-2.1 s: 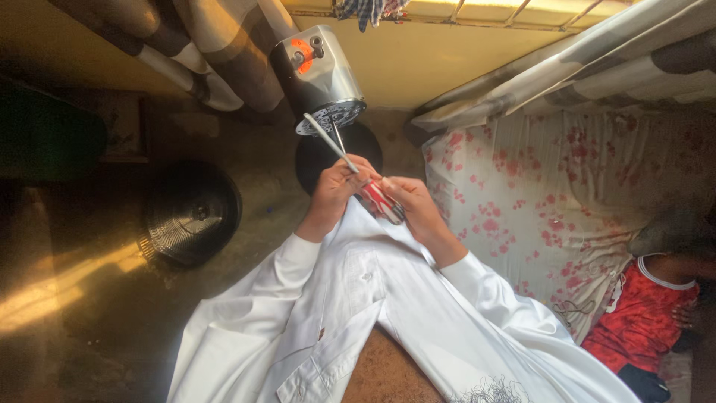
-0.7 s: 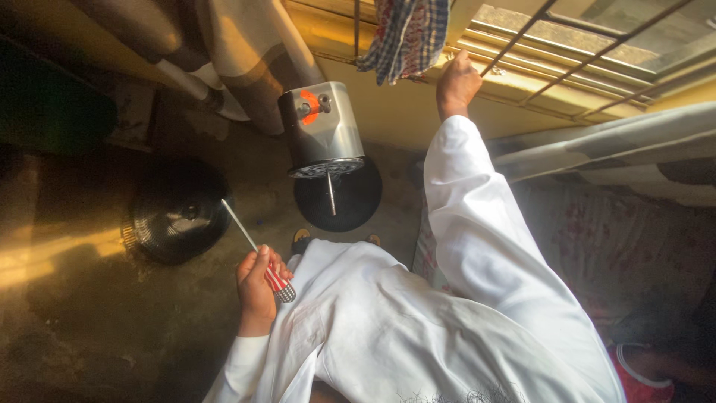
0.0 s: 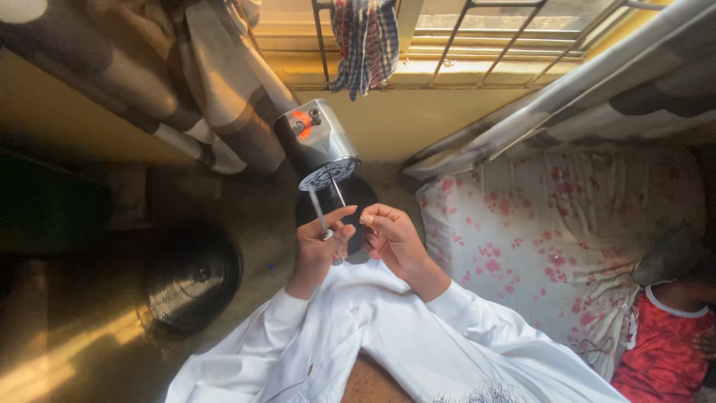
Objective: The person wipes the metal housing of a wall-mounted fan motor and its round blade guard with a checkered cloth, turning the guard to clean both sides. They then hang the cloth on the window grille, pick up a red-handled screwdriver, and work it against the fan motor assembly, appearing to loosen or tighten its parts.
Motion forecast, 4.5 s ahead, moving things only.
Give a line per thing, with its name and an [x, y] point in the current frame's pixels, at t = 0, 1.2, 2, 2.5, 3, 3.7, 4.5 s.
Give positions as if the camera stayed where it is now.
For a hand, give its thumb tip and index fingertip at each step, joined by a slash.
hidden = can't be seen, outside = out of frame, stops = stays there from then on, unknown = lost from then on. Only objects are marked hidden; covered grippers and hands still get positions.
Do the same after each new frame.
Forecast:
red-handled screwdriver: [327, 232] [301, 250] [317, 247] [316, 245] [326, 245] [343, 239] [349, 234]
small metal screw: [364, 222] [242, 215] [251, 209] [250, 213] [271, 216] [293, 206] [299, 199]
left hand: [351, 229]/[353, 215] [232, 201]/[243, 199] [240, 208]/[254, 207] [242, 213]/[253, 210] [265, 209]/[271, 212] [289, 199]/[293, 202] [293, 196]/[305, 195]
right hand: [371, 216]/[367, 222] [314, 273]/[309, 246] [329, 269]/[326, 246] [330, 267]/[326, 245] [340, 264]/[336, 242] [351, 259]/[346, 241] [358, 254]/[351, 236]

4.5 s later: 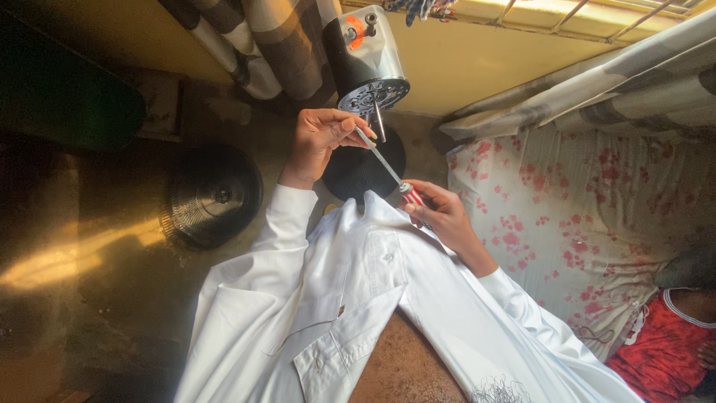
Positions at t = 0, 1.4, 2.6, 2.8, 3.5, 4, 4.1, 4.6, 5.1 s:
red-handled screwdriver: [401, 182] [415, 160] [415, 151] [416, 151] [410, 153] [403, 150] [404, 152] [409, 146] [406, 143]
left hand: [350, 121]/[363, 124] [359, 96]/[358, 83] [357, 90]/[358, 77] [356, 90]/[358, 74] [342, 119]/[332, 110] [401, 144]/[410, 149] [405, 143]/[410, 148] [406, 133]/[415, 138] [400, 128]/[407, 131]
right hand: [408, 208]/[402, 186] [417, 181]/[413, 166] [416, 165]/[412, 159] [416, 167]/[420, 162] [415, 168]/[413, 166] [416, 166]/[407, 168] [411, 172]/[411, 170] [417, 166]/[414, 168] [418, 158]/[414, 162]

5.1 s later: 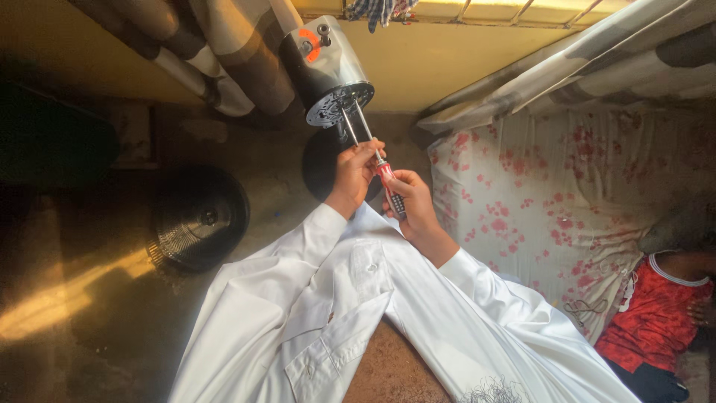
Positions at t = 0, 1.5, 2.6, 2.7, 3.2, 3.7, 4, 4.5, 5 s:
red-handled screwdriver: [379, 158] [378, 150] [383, 149] [382, 147] [392, 146] [387, 151] [397, 156] [409, 166] [373, 136]
left hand: [372, 143]/[379, 145] [376, 133]/[378, 136] [355, 115]/[362, 109] [354, 114]/[360, 109] [360, 110]/[365, 104] [361, 114]/[368, 111] [360, 116]/[365, 112] [416, 168]/[426, 163] [382, 131]/[393, 137]
right hand: [392, 172]/[389, 175] [398, 168]/[391, 168] [394, 160]/[389, 155] [397, 156]/[385, 155] [395, 162]/[409, 156] [402, 158]/[392, 162] [415, 164]/[400, 171] [429, 172]/[420, 175] outside

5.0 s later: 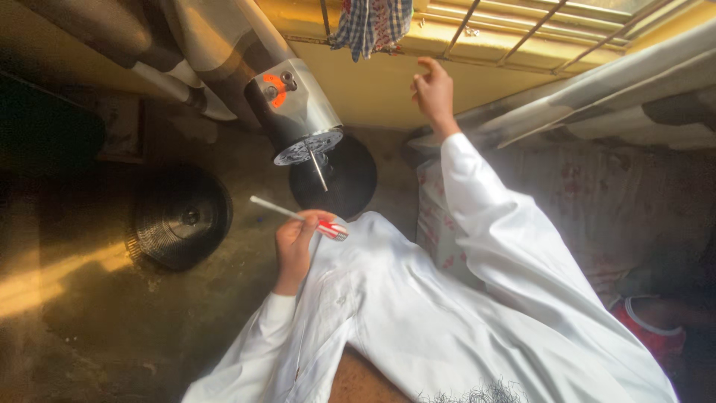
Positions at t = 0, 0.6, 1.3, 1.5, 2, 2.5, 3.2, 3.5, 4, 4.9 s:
red-handled screwdriver: [304, 218] [284, 209] [268, 207] [271, 206] [261, 208] [252, 238] [213, 234] [223, 236] [269, 239] [271, 250]
small metal screw: hidden hidden hidden hidden hidden [285, 226] [247, 211] [230, 205] [202, 194] [209, 211]
left hand: [313, 216]/[328, 219] [290, 204]/[307, 207] [275, 201]/[292, 205] [276, 200]/[294, 204] [266, 207]/[284, 213] [278, 239]/[275, 223] [223, 231]/[234, 234] [182, 208]/[196, 208] [191, 190]/[203, 189] [198, 207]/[212, 204]
right hand: [413, 73]/[414, 57] [412, 35]/outside outside outside [367, 70]/[368, 74] [286, 229]/[283, 232] [229, 269]/[230, 242] [249, 258]/[247, 237] [287, 262]/[284, 245] [288, 271]/[283, 257]

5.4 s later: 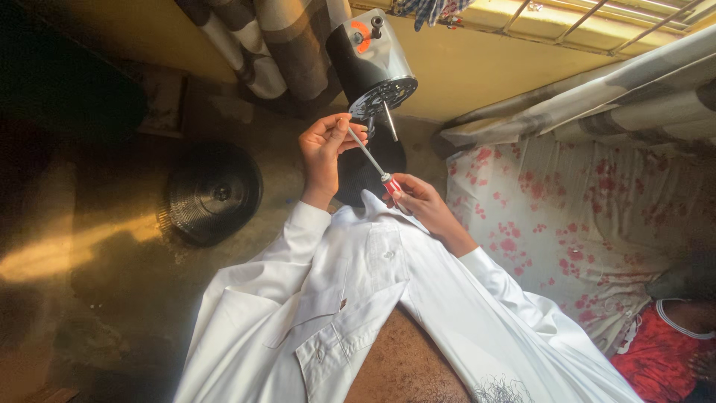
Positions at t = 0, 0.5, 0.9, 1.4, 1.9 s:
red-handled screwdriver: [381, 172] [396, 175] [403, 177] [400, 170] [400, 165]
small metal screw: [347, 124] [364, 123] [376, 126] [379, 117] [378, 108]
left hand: [343, 120]/[351, 118] [353, 109]/[350, 95] [366, 104]/[365, 94] [368, 107]/[368, 99] [365, 103]/[366, 93]
right hand: [396, 193]/[387, 180] [407, 199]/[399, 183] [414, 200]/[406, 186] [411, 192]/[402, 182] [409, 186]/[401, 180]

